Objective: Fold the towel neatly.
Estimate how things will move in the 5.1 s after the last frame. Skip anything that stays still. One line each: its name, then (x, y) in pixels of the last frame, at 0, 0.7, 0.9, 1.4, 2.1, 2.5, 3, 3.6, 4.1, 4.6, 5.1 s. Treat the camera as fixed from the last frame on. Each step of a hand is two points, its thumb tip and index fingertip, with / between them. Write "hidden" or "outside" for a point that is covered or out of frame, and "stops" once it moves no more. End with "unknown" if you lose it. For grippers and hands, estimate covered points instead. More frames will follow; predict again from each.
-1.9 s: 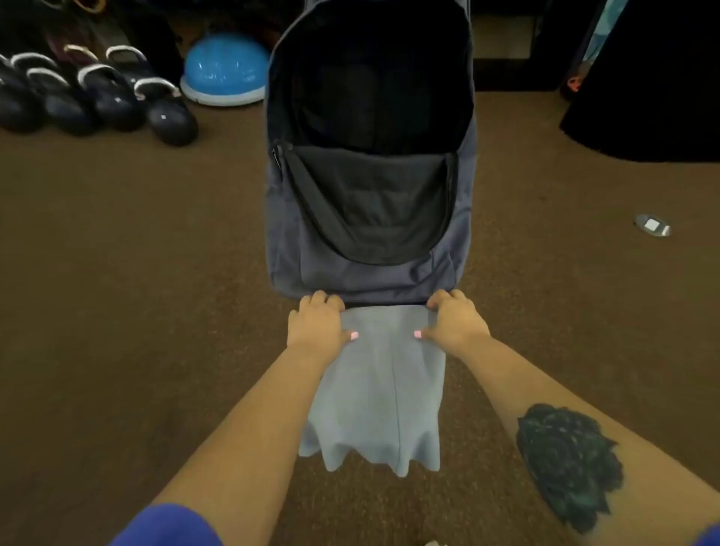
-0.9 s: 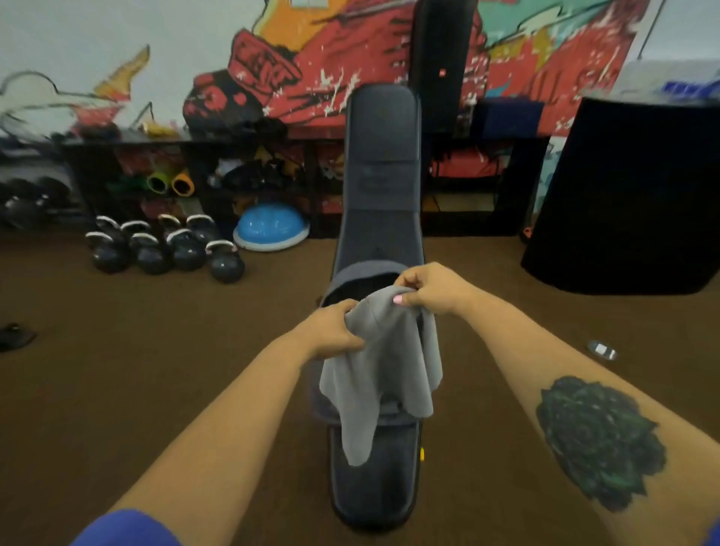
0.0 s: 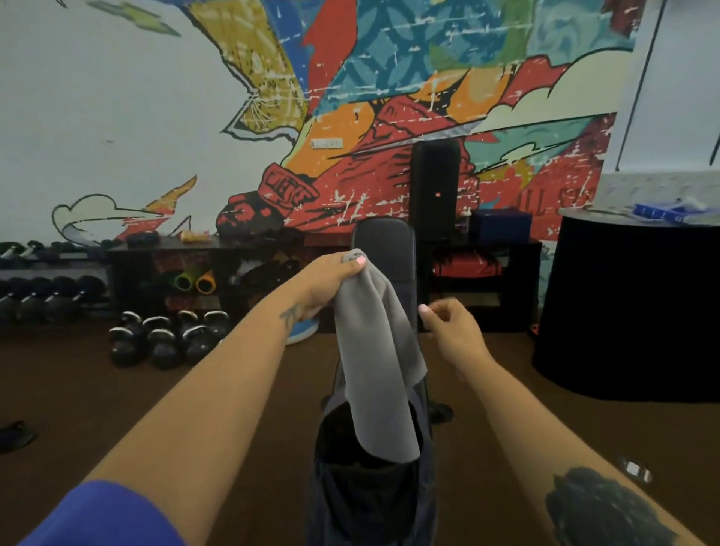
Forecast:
gray towel: (378, 351) (330, 322) (330, 324) (344, 328) (366, 336) (368, 339) (396, 377) (354, 337) (314, 324) (338, 335) (347, 338)
left hand: (364, 259)/(374, 273) (308, 231)/(319, 242) (296, 234)/(307, 240) (293, 247)/(290, 254) (306, 269)/(305, 266) (299, 274)/(296, 277) (388, 298)/(382, 295) (336, 240)/(341, 246) (263, 243)/(269, 237) (272, 268)/(277, 266) (271, 258)/(278, 264)
right hand: (420, 307)/(424, 314) (385, 329)/(380, 335) (384, 314)/(385, 309) (411, 279)/(414, 270) (432, 270)/(436, 267) (420, 267)/(422, 263) (371, 288)/(380, 271) (363, 318)/(368, 307) (398, 302)/(400, 304) (420, 288)/(418, 283) (429, 280)/(426, 277)

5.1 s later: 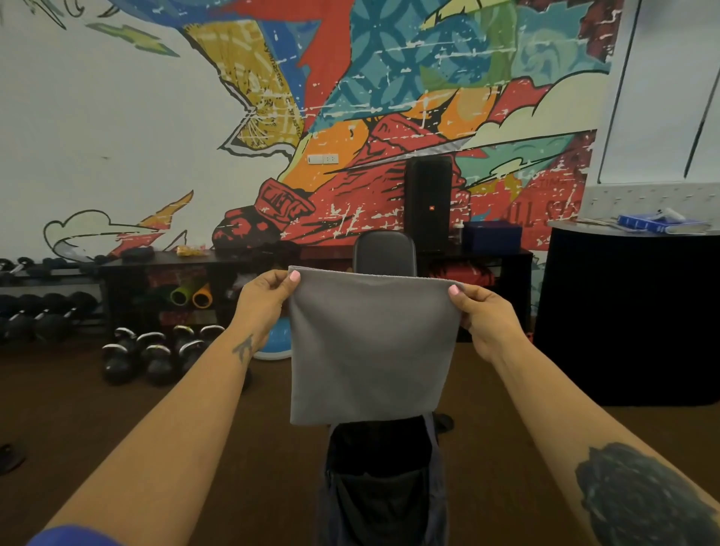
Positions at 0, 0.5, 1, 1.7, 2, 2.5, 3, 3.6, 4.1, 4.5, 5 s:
gray towel: (370, 346) (371, 337) (376, 364) (399, 386) (397, 380) (392, 367) (415, 358) (424, 367) (404, 375) (392, 358) (385, 366)
left hand: (297, 271)/(304, 277) (295, 267)/(304, 270) (307, 290)/(313, 300) (391, 303)/(394, 310) (390, 300)/(395, 300) (365, 305)/(374, 288) (383, 340)/(384, 315) (398, 372)/(405, 322) (398, 308)/(386, 303) (387, 304)/(378, 288) (390, 305)/(378, 287)
right hand: (446, 290)/(443, 287) (448, 284)/(445, 281) (451, 288)/(450, 294) (399, 294)/(396, 297) (396, 295)/(394, 293) (397, 297)/(392, 293) (413, 292)/(405, 292) (419, 297)/(410, 295) (431, 300)/(423, 295) (427, 298)/(420, 295) (396, 309)/(401, 289)

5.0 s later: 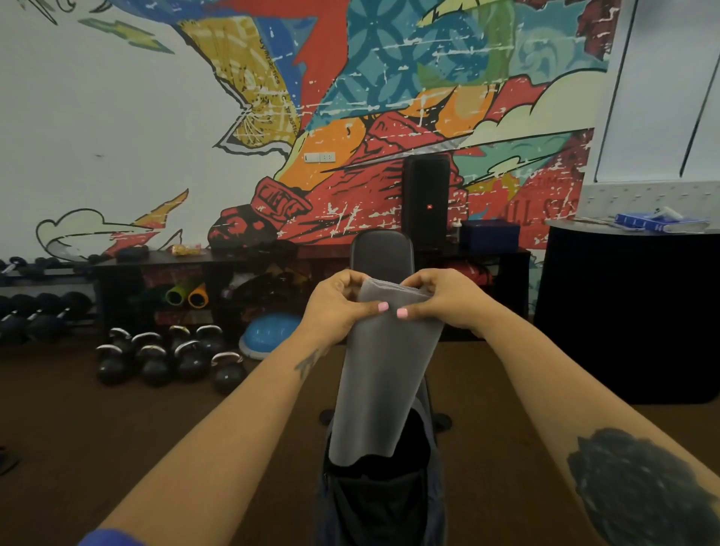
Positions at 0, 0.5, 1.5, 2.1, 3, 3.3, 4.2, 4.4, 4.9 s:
gray towel: (382, 369) (394, 355) (391, 308) (401, 313) (416, 351) (409, 352) (388, 343) stops
left hand: (387, 306)/(375, 288) (382, 318)/(371, 298) (370, 350)/(368, 353) (325, 327)/(317, 333) (389, 325)/(375, 301) (391, 314)/(397, 293) (369, 301)/(373, 304) (371, 299)/(376, 300) (369, 296)/(375, 297)
right hand: (394, 310)/(399, 290) (363, 289)/(384, 296) (371, 218)/(404, 233) (448, 243)/(464, 266) (444, 287)/(450, 294) (402, 297)/(409, 304) (414, 302)/(414, 295) (411, 310)/(418, 312) (409, 315)/(423, 321)

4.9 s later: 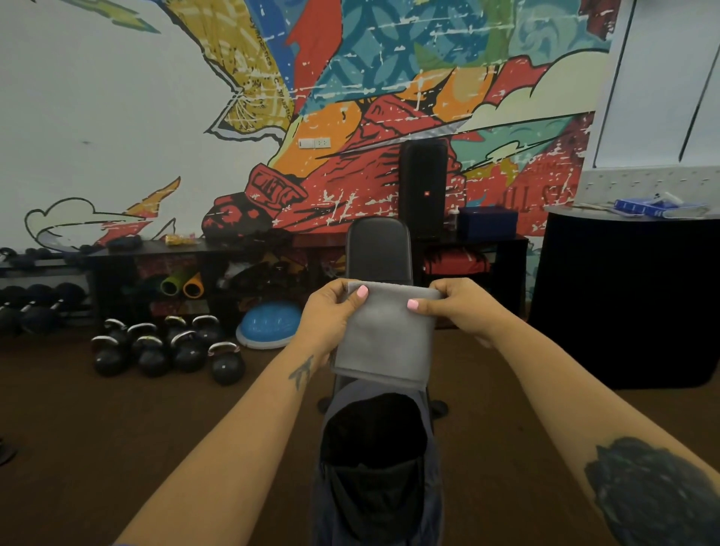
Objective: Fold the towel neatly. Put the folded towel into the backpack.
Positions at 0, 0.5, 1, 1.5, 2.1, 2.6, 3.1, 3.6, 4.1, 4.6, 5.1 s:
gray towel: (386, 333) (387, 318) (393, 374) (401, 352) (393, 369) (386, 362) (388, 400) (381, 396) (383, 393) (384, 433) hidden
left hand: (363, 286)/(369, 287) (352, 284)/(344, 277) (395, 325)/(395, 321) (372, 309)/(379, 315) (377, 365)/(365, 357) (370, 368)/(362, 363) (357, 448)/(357, 440) (374, 465)/(379, 462) (372, 473)/(382, 456) (368, 478)/(381, 477) (375, 494)/(383, 484)
right hand: (405, 305)/(420, 312) (402, 312)/(402, 305) (391, 350)/(390, 342) (408, 343)/(407, 339) (407, 348)/(398, 354) (384, 365)/(394, 358) (393, 403)/(394, 396) (381, 394)/(379, 388) (383, 384)/(379, 386) (381, 423)/(381, 409) (373, 450)/(371, 453)

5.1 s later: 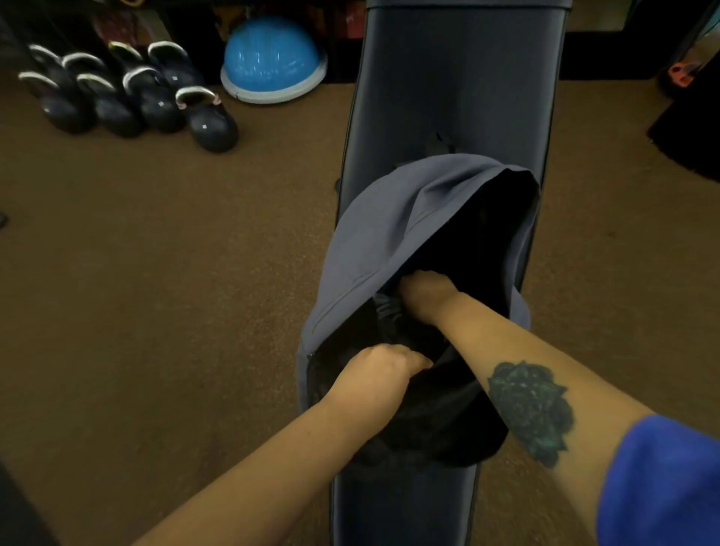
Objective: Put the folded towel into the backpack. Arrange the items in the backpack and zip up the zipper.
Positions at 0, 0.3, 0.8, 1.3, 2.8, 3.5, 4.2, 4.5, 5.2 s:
blue-gray backpack: (416, 313) (418, 312) (419, 316) (422, 312) (422, 310) (431, 343) (428, 333) stops
dark bottle with round lid: hidden hidden hidden hidden hidden (479, 347) (478, 362) stops
left hand: (408, 377)/(424, 355) (407, 374)/(434, 353) (414, 363)/(438, 345) (381, 297)/(384, 294) (401, 403)/(404, 401) (410, 452)/(433, 432) (410, 359)/(430, 340) (382, 379)/(408, 349) (374, 366)/(369, 351)
right hand: (409, 293)/(405, 291) (402, 304)/(400, 300) (415, 315)/(431, 311) (482, 299)/(478, 295) (390, 362)/(375, 336) (466, 381)/(486, 320) (468, 386)/(489, 327) (465, 387)/(486, 327) (463, 389)/(486, 327)

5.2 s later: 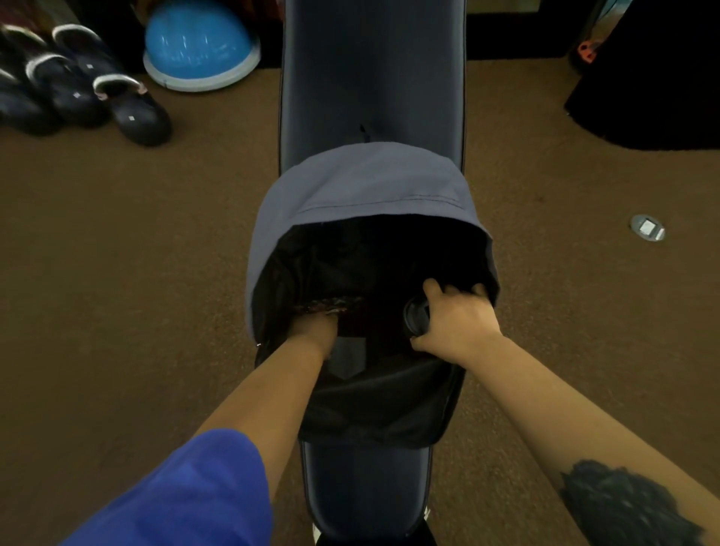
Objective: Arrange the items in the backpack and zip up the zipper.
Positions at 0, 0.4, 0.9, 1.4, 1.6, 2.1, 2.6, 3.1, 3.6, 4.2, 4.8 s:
dark bottle with round lid: (417, 316) (417, 315) (415, 310) (414, 307) (414, 307) (411, 302) (408, 301) (403, 297) (402, 299) (397, 298) (405, 288)
patterned snack packet: (328, 305) (342, 302) (351, 306) (369, 341) (354, 339) (360, 341) (352, 356) (350, 357) (347, 352) (355, 346) (356, 335)
left hand: (331, 335)/(326, 322) (338, 344)/(339, 308) (328, 303)/(334, 291) (343, 341)/(357, 322) (353, 358)/(352, 330) (343, 352)/(349, 313) (333, 362)/(345, 327) (339, 377)/(339, 327) (338, 369)/(331, 330) (335, 371)/(356, 308) (363, 329)/(360, 297)
right hand: (408, 338)/(424, 281) (410, 337)/(424, 281) (408, 332)/(422, 278) (407, 331)/(420, 274) (404, 332)/(419, 272) (418, 321)/(406, 276) (410, 334)/(402, 276) (388, 332)/(395, 270) (392, 331)/(394, 273) (407, 330)/(395, 272) (398, 327)/(401, 252)

